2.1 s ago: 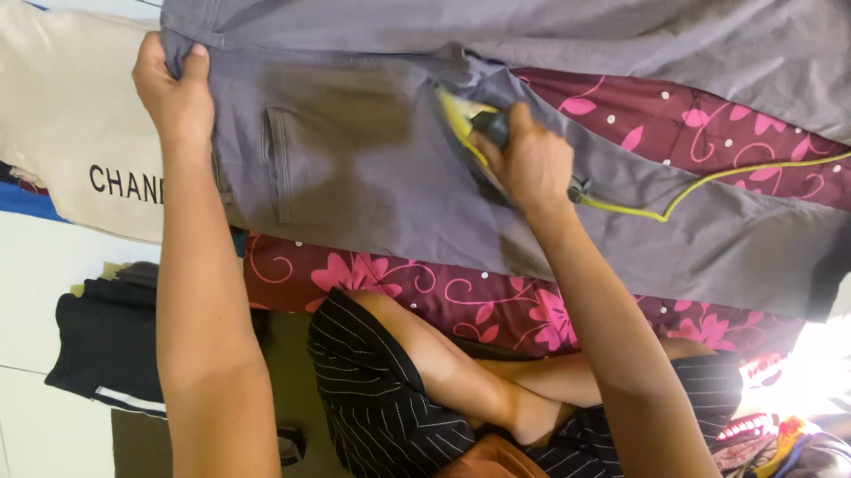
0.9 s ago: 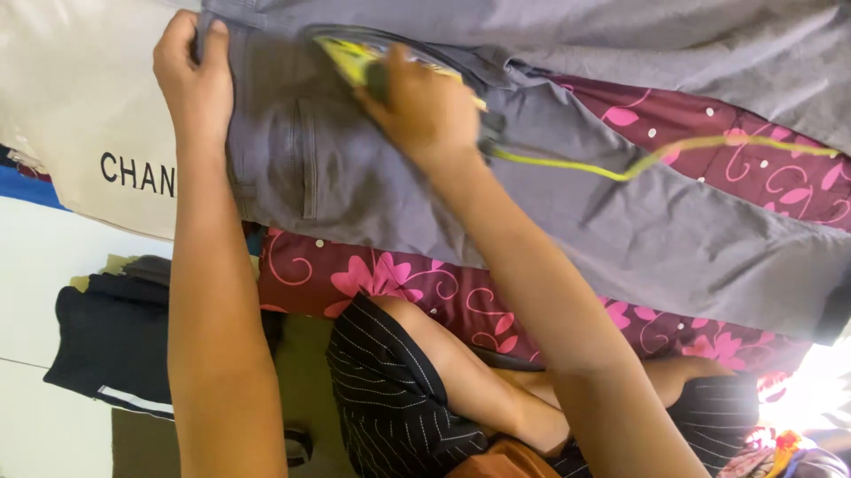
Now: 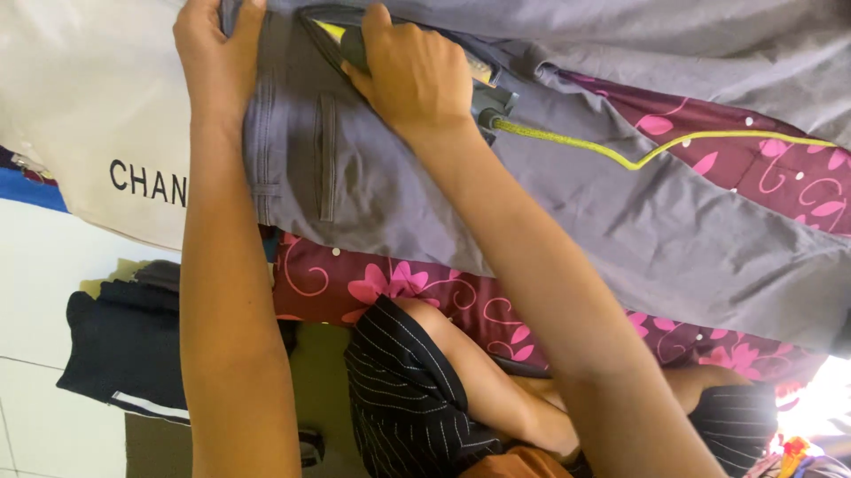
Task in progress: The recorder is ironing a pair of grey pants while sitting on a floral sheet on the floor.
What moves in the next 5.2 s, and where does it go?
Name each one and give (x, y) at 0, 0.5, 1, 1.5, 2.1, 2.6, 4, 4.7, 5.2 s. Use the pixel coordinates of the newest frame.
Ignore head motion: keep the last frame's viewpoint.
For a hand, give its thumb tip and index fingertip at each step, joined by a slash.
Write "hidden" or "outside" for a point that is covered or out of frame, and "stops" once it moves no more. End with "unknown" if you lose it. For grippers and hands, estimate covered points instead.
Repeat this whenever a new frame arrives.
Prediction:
yellow and grey iron: (406, 69) (518, 188) (379, 168) (386, 184) (431, 83) (424, 92) (615, 214) (519, 248) (428, 232)
grey pants: (539, 86) (538, 105) (533, 111) (534, 107) (535, 99) (539, 101) (532, 126) (527, 133) (530, 139)
left hand: outside/(232, 10) (273, 162)/(240, 157) (248, 152)/(235, 161) (243, 146)/(230, 158) (243, 145)/(234, 155) (243, 141)/(235, 155) (238, 172)/(219, 172) (306, 212)/(310, 212) (307, 224)/(303, 234)
right hand: (350, 73)/(389, 33) (475, 195)/(512, 171) (350, 181)/(380, 147) (360, 193)/(386, 169) (378, 77)/(422, 54) (381, 91)/(414, 60) (589, 209)/(622, 191) (483, 262)/(510, 229) (385, 254)/(407, 223)

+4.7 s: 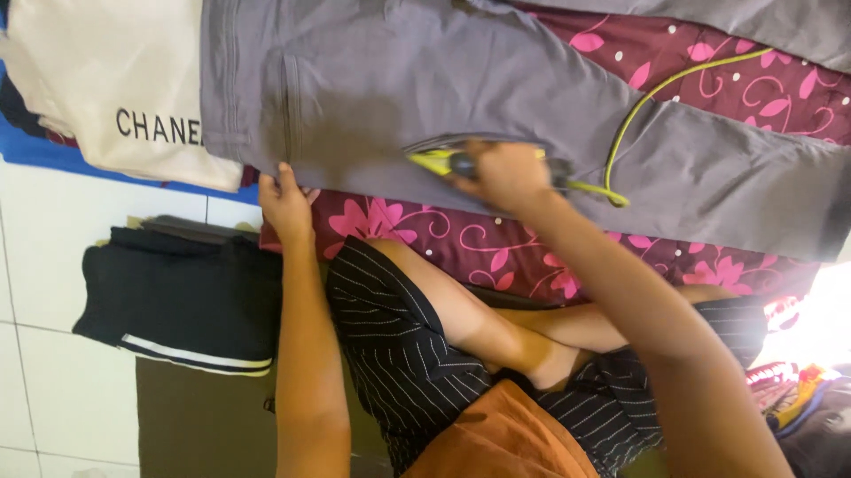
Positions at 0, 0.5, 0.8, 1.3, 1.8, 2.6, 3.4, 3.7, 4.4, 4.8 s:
yellow and grey iron: (481, 165) (392, 159) (460, 185) (413, 176) (378, 168) (526, 176) (600, 202) (534, 119) (677, 211) (653, 136)
grey pants: (485, 66) (489, 71) (490, 79) (488, 75) (492, 79) (497, 46) stops
left hand: (283, 163)/(289, 166) (285, 175)/(284, 186) (286, 178)/(286, 189) (284, 174)/(283, 184) (280, 175)/(280, 183) (356, 148)/(337, 114) (426, 158)/(389, 89) (454, 153)/(419, 121) (458, 161)/(424, 127) (491, 194)/(463, 166)
right hand: (448, 181)/(471, 149) (354, 184)/(372, 153) (433, 216)/(439, 179) (384, 204)/(392, 170) (352, 198)/(366, 171) (497, 177)/(529, 153) (566, 200)/(597, 187) (509, 115)/(541, 94) (641, 207)/(674, 201) (616, 136)/(654, 126)

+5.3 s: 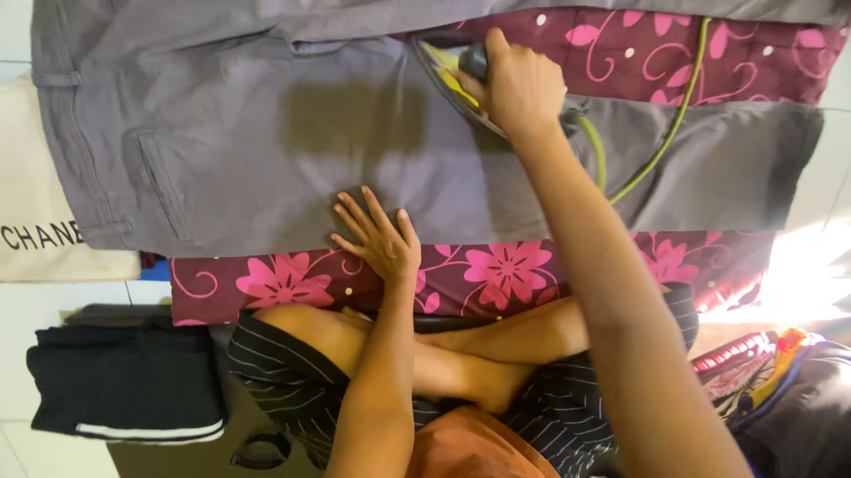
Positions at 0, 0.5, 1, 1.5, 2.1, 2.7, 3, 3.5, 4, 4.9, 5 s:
yellow and grey iron: (489, 85) (454, 116) (496, 178) (495, 114) (481, 191) (440, 126) (504, 200) (646, 147) (490, 136) (739, 170) (725, 177)
left hand: (401, 211)/(363, 191) (401, 209)/(363, 188) (393, 211)/(360, 190) (390, 210)/(355, 189) (323, 165)/(276, 146) (316, 167)/(273, 148) (310, 171)/(268, 150) (310, 171)/(266, 151) (303, 173)/(260, 154) (457, 161)/(443, 115) (479, 156)/(466, 109)
right hand: (451, 87)/(494, 71) (419, 124)/(450, 92) (469, 189)/(491, 163) (462, 116)/(497, 96) (453, 210)/(460, 185) (401, 144)/(424, 109) (479, 226)/(488, 201) (610, 142)/(647, 138) (446, 153)/(467, 125) (704, 166)/(735, 164) (696, 165)/(723, 166)

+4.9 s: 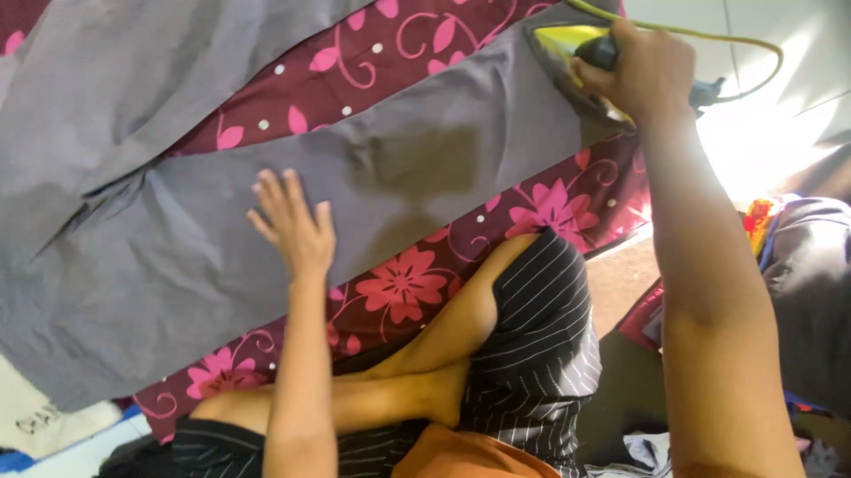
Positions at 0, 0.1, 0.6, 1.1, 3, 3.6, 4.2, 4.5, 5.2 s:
yellow and grey iron: (614, 66) (602, 82) (563, 54) (572, 91) hidden (391, 123) (628, 50) (728, 7) (712, 16)
left hand: (318, 205)/(277, 175) (337, 189)/(296, 158) (334, 188)/(296, 155) (326, 193)/(295, 157) (339, 226)/(301, 198) (332, 226)/(292, 204) (334, 226)/(295, 201) (336, 227)/(298, 200) (166, 171)/(161, 161)
right hand: (572, 82)/(610, 61) (560, 87)/(598, 70) (524, 48)/(566, 27) (519, 113)/(559, 85) unknown

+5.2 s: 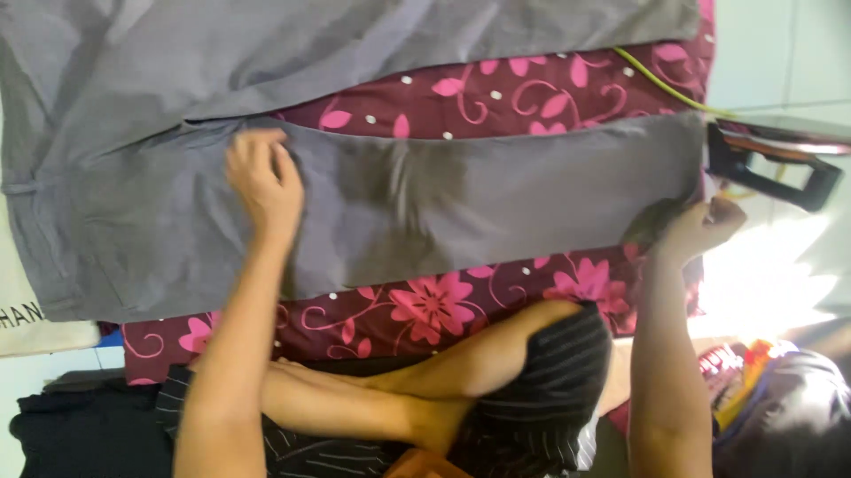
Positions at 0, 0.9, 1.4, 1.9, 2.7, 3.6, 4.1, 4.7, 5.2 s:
grey pants: (293, 139) (295, 112) (268, 183) (350, 251) (404, 256) (380, 227) (390, 213) (380, 225) (375, 212)
left hand: (283, 149)/(283, 139) (213, 7)/outside (164, 161)/(172, 146) (269, 330)/(276, 314) (311, 236)/(314, 219) (198, 202)/(198, 188) (209, 176)/(201, 167) (199, 175)/(191, 168) (193, 162)/(187, 147)
right hand: (718, 205)/(733, 198) (485, 68)/(486, 33) (525, 35)/outside (653, 214)/(648, 210) (657, 190)/(661, 177) (685, 129)/(686, 130) (671, 133)/(675, 130) (671, 118)/(671, 115) (720, 96)/(724, 94)

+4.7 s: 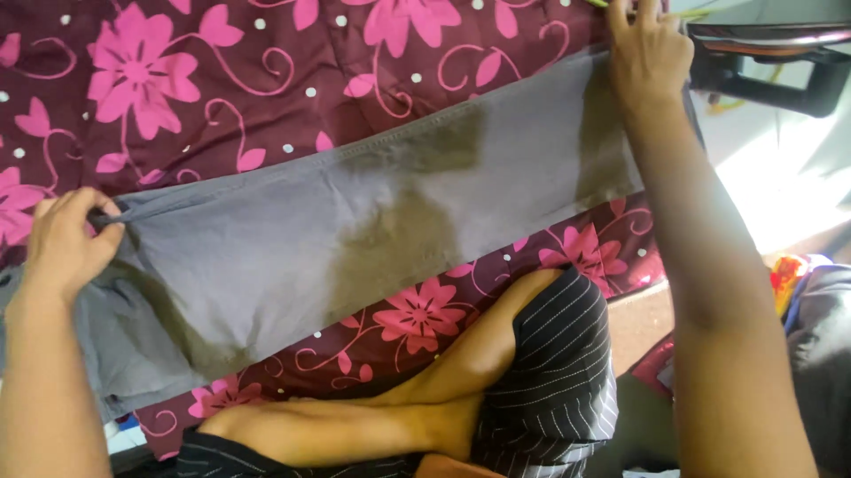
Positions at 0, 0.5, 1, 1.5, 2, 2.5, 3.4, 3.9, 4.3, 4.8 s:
grey pants: (326, 239) (324, 218) (351, 203) (278, 222) (273, 215) (227, 229) (264, 214) (277, 210) (266, 211) (266, 211)
left hand: (116, 231)/(103, 226) (95, 221)/(83, 207) (74, 226)/(54, 223) (15, 269)/outside (13, 271)/outside outside (8, 251)/outside (10, 245)/(1, 257) (61, 284)/outside (69, 365)/(60, 359)
right hand: (636, 20)/(636, 16) outside (567, 58)/(557, 3) (200, 119)/(192, 104) (71, 155)/(103, 140) (47, 246)/outside (57, 201)/(52, 191) (64, 132)/(103, 120) (122, 199)/(76, 167) (185, 258)/(148, 239)

